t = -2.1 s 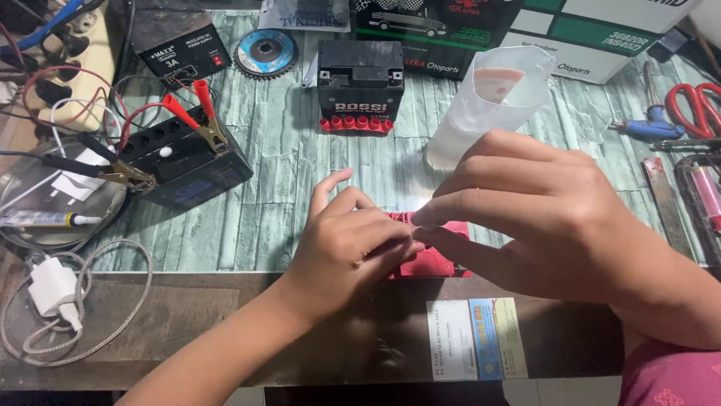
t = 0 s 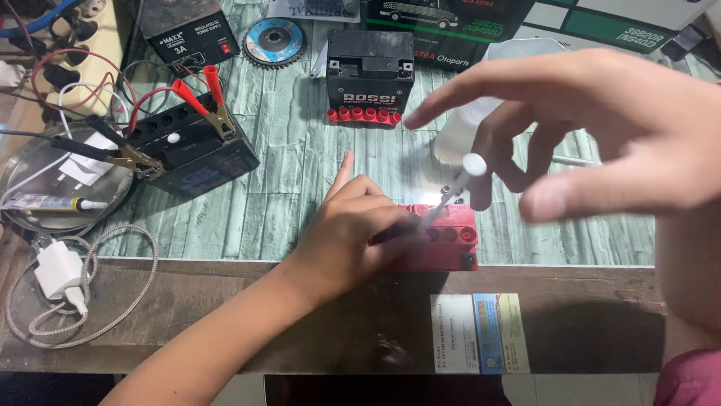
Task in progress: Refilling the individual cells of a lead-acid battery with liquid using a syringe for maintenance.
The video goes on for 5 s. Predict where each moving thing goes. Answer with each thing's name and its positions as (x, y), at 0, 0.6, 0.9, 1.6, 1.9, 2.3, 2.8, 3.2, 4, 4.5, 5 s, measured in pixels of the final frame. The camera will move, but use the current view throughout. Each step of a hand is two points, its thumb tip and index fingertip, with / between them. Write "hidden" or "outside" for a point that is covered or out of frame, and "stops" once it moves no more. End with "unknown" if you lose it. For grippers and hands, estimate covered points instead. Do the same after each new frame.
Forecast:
thin clear plastic syringe with white plunger: (447, 197) (451, 220) (472, 209) (684, 25) (674, 23) (658, 26) (650, 29) (653, 32) (662, 36) (653, 39) (643, 44)
left hand: (421, 247)/(416, 233) (423, 246)/(422, 230) (424, 268)/(396, 231) (413, 304)/(408, 206) (414, 304)/(403, 208) (415, 290)/(401, 212) stops

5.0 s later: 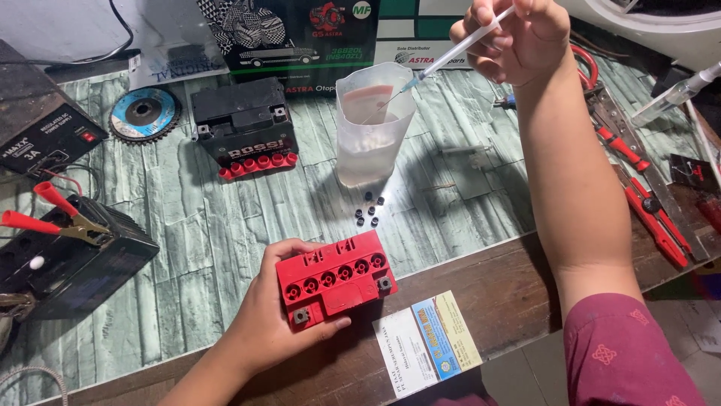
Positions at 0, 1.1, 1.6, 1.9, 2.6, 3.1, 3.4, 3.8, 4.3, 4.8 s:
thin clear plastic syringe with white plunger: (464, 46) (467, 43) (398, 180) (344, 242) (329, 243) (322, 275) (331, 276) (347, 275) (342, 270) (334, 270)
left hand: (344, 329)/(310, 255) (344, 329)/(311, 254) (319, 338)/(302, 231) (274, 316)/(315, 248) (275, 315)/(316, 251) (324, 300)/(310, 257) (343, 282)/(313, 285) (352, 284)/(343, 270) (345, 273)/(334, 273) (339, 279)/(333, 277)
right hand: (520, 5)/(486, 26) (534, 18)/(493, 31) (421, 132)/(411, 143) (339, 207)/(349, 204) (314, 223)/(325, 224) (329, 279)/(320, 277) (347, 284)/(312, 276) (345, 295)/(345, 273) (335, 274)/(338, 266) (319, 266)/(324, 260)

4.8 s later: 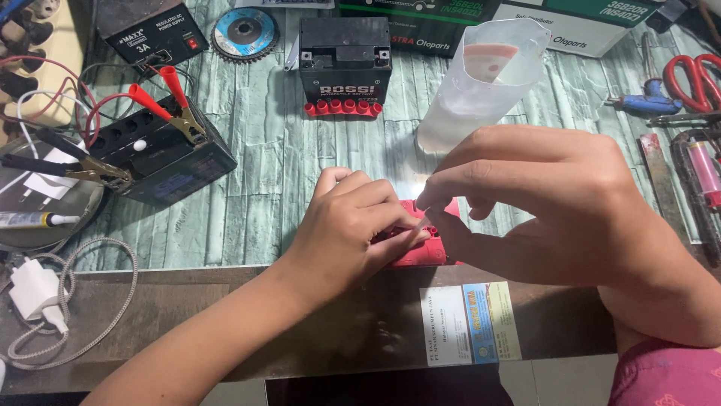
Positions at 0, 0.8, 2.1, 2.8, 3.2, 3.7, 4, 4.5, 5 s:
thin clear plastic syringe with white plunger: (424, 221) (432, 213) (446, 213) (445, 202) (452, 213) (467, 216) (587, 137) (630, 17) (619, 26)
left hand: (422, 232)/(407, 231) (425, 233)/(408, 231) (425, 233)/(412, 229) (428, 232)/(416, 222) (429, 232)/(404, 229) (436, 259)/(423, 193) (378, 268)/(394, 172) (358, 227)/(413, 198) (369, 213)/(419, 210)
right hand: (423, 209)/(431, 203) (443, 176)/(446, 182) (474, 185)/(497, 163) (533, 160)/(429, 179) (542, 196)/(436, 213) (563, 178)/(452, 226) outside/(600, 132) outside/(660, 2) outside/(623, 23)

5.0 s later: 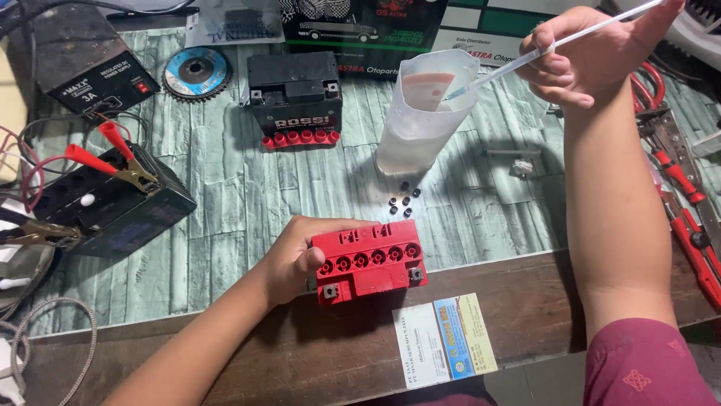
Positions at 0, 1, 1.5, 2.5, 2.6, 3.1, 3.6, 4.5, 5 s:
thin clear plastic syringe with white plunger: (536, 54) (516, 56) (512, 55) (505, 58) (503, 58) (495, 62) (499, 72) (499, 87) (532, 18)
right hand: (679, 1)/(538, 52) (650, 5)/(518, 51) (649, 7)/(517, 50) (631, 18)/(523, 47) (627, 18)/(524, 47) (600, 35)/(527, 50) (580, 60)/(533, 65) (562, 70)/(541, 78) outside/(613, 13)

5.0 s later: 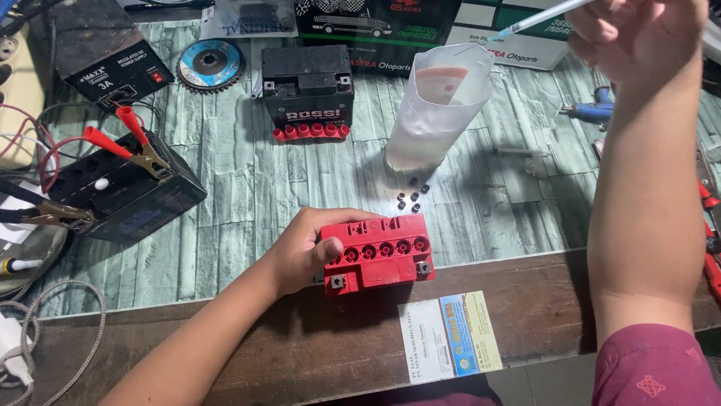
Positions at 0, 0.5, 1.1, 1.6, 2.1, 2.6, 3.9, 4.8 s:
thin clear plastic syringe with white plunger: (549, 14) (556, 84) (406, 213) (404, 212) (407, 220) (403, 219) (405, 215) (399, 216)
left hand: (336, 245)/(386, 232) (347, 261)/(369, 201) (347, 219)/(375, 199) (351, 221)/(376, 203) stops
right hand: outside/(632, 9) (661, 28)/(590, 39) (417, 171)/(421, 193) (411, 169)/(417, 197) (417, 179)/(427, 205) (414, 178)/(423, 203) (417, 170)/(427, 199) (410, 171)/(420, 199)

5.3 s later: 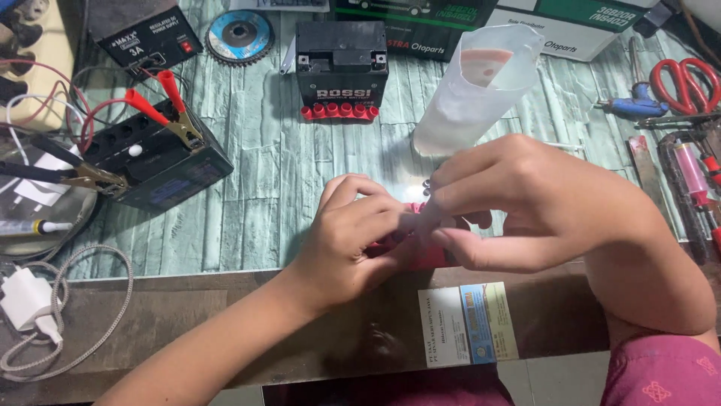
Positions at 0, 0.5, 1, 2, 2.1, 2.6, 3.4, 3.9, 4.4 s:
thin clear plastic syringe with white plunger: (422, 229) (434, 220) (437, 219) (450, 208) (452, 207) (461, 204) (452, 209) (449, 212) (573, 181)
left hand: (424, 251)/(417, 228) (419, 237)/(422, 225) (416, 237)/(411, 228) (422, 235)/(408, 230) (422, 236)/(409, 229) (422, 237)/(408, 229) (424, 236)/(405, 227) (424, 233)/(409, 228) (475, 191)/(465, 184)
right hand: (438, 234)/(423, 237) (448, 228)/(457, 207) (458, 213)/(459, 205) (471, 188)/(522, 112) (478, 188)/(536, 109) (496, 170)/(616, 86) (485, 227)/(513, 100) (487, 235)/(496, 108) (637, 202)/(538, 185)

